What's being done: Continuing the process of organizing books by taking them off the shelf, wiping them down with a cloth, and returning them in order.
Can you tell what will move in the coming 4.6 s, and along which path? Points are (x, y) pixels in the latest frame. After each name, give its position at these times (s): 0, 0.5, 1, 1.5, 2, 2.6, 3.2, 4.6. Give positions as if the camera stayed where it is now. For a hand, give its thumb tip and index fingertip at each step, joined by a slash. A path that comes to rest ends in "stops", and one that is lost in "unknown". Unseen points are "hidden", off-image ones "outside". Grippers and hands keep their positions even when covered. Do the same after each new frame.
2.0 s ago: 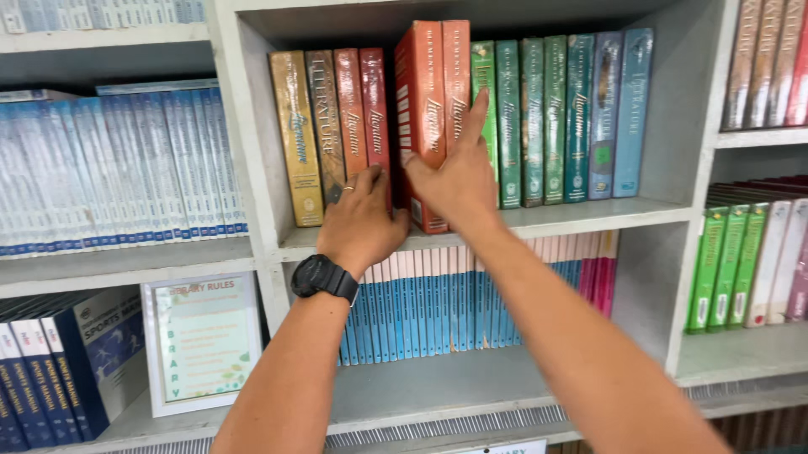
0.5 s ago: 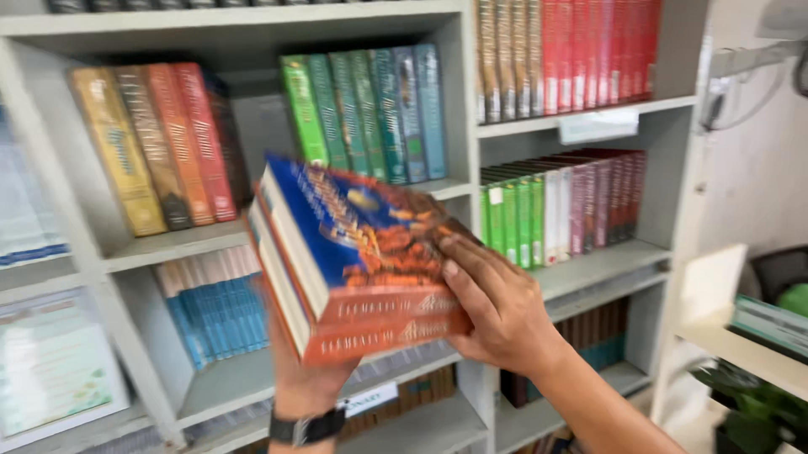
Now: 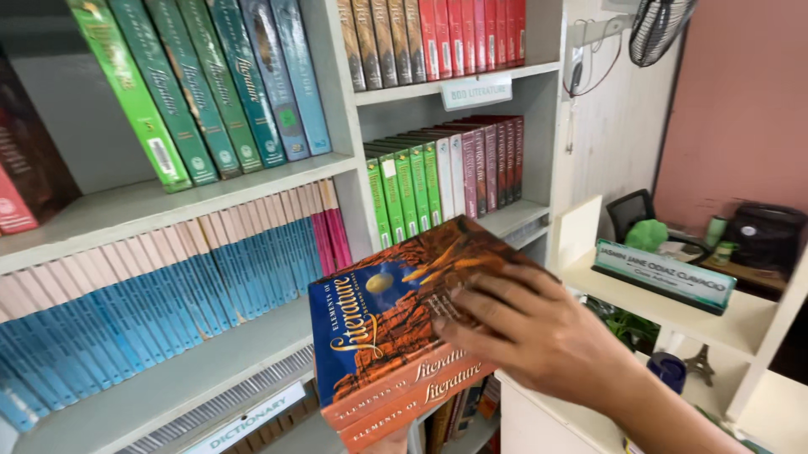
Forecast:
pair of orange Literature books: (423, 322) (461, 315) (488, 275) (458, 193) (415, 160) (394, 153) (387, 146) (386, 149)
right hand: (478, 341)/(444, 330) (626, 331)/(557, 297) (597, 281)/(587, 268) (540, 181)/(529, 177) (474, 134)/(479, 150) (442, 132)/(452, 110) (397, 145)/(425, 101) (426, 149)/(435, 143)

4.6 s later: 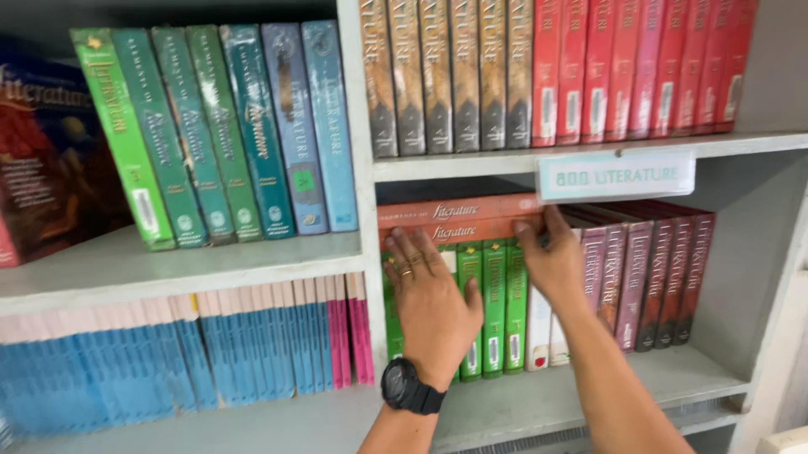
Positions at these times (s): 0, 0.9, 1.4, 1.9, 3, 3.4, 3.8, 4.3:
pair of orange Literature books: (461, 218) (403, 236) stops
red Literature book: (50, 158) (50, 158) (38, 131) (52, 121) outside stops
left hand: (475, 288)/(420, 237) (47, 347)/(66, 333) outside (10, 246)/outside outside outside outside outside
right hand: (518, 228)/(538, 220) (76, 407)/(72, 387) outside outside outside/(4, 161) outside/(38, 185) outside/(68, 149) outside/(16, 178)

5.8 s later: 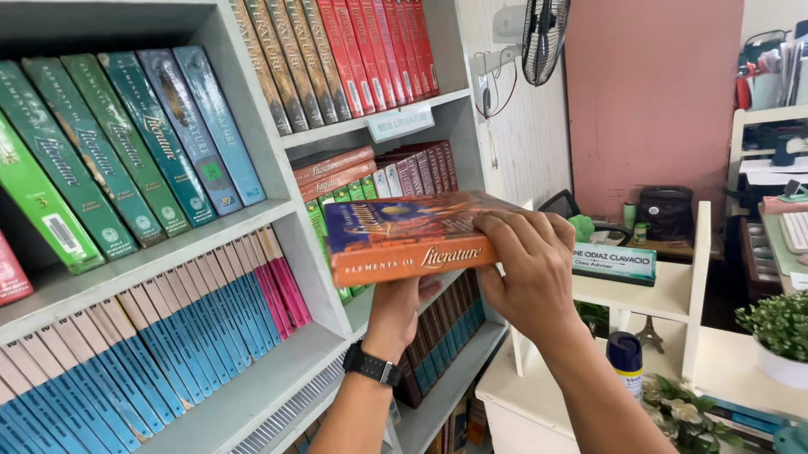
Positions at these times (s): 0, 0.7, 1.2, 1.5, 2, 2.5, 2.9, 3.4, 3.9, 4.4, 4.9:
orange Literature book: (423, 233) (438, 193) (412, 184) (389, 179) (370, 165) (366, 149) (353, 149) (341, 147) (334, 145) (321, 147) (325, 153)
left hand: (429, 258)/(428, 256) (404, 227)/(421, 212) (370, 224)/(393, 199) (350, 214)/(370, 191) (328, 180)/(349, 169) (324, 169)/(350, 175) (302, 160)/(319, 169) (289, 159)/(307, 171) (350, 169)/(340, 145) (363, 193)/(327, 155) (363, 200)/(329, 155)
right hand: (484, 254)/(479, 231) (477, 225)/(469, 207) (445, 214)/(438, 203) (427, 201)/(414, 192) (390, 172)/(384, 153) (366, 151)/(377, 137) (358, 155)/(360, 134) (383, 152)/(381, 133) (380, 136)/(377, 129) (356, 147)/(358, 133) (356, 161)/(368, 136)

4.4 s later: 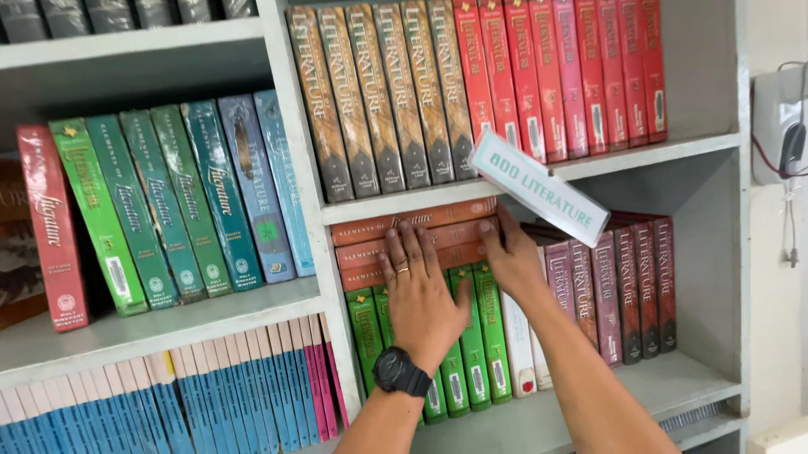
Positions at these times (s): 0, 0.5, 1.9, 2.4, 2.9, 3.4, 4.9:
brown Language of Literature book: (18, 246) (18, 246) (18, 246) (18, 246) (4, 235) (21, 224) outside
left hand: (471, 287)/(423, 230) (465, 299)/(423, 231) outside outside outside outside outside
right hand: (474, 222)/(492, 198) (465, 243)/(502, 206) outside outside outside outside outside/(22, 298)

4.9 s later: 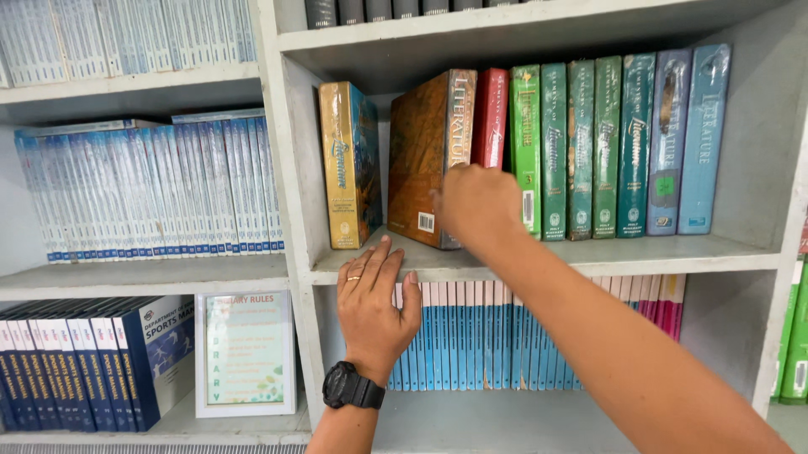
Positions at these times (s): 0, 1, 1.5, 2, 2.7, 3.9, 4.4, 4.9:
brown Language of Literature book: (432, 158) (462, 169) stops
yellow-spined Literature book with blue cover: (348, 164) (355, 156) (363, 160) (407, 172) (765, 422) outside outside outside
left hand: (413, 275)/(406, 253) (408, 269)/(401, 243) (390, 278)/(392, 245) (367, 298)/(377, 255) outside/(746, 417) outside outside outside
right hand: (432, 206)/(462, 204) (327, 186)/(381, 153) (353, 194)/(388, 166) (446, 232)/(494, 147) outside outside outside outside

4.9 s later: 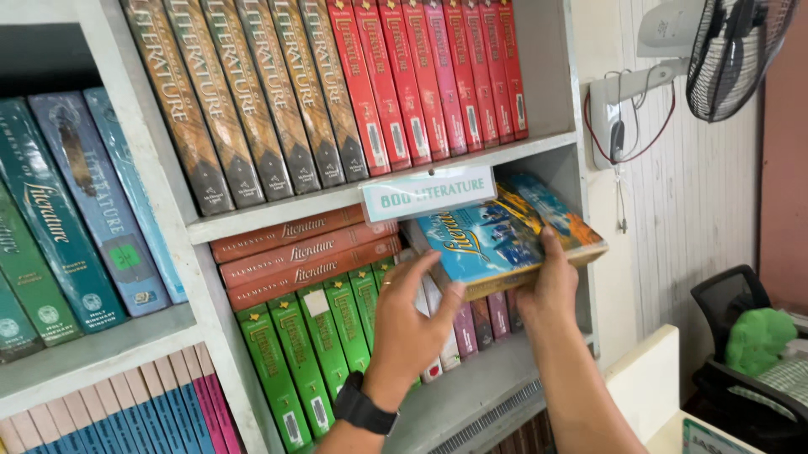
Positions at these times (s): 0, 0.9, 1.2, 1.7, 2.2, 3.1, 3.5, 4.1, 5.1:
yellow-spined Literature book with blue cover: (505, 237) (491, 206) (483, 203) (457, 222) stops
left hand: (461, 287)/(445, 258) (451, 229)/(448, 231) (446, 222)/(438, 224) (446, 440)/(426, 442) outside outside outside outside outside
right hand: (551, 224)/(547, 239) (493, 204)/(507, 179) (475, 212)/(497, 187) (432, 336)/(427, 328) outside (112, 330)/(157, 336) (105, 332)/(131, 296) outside outside

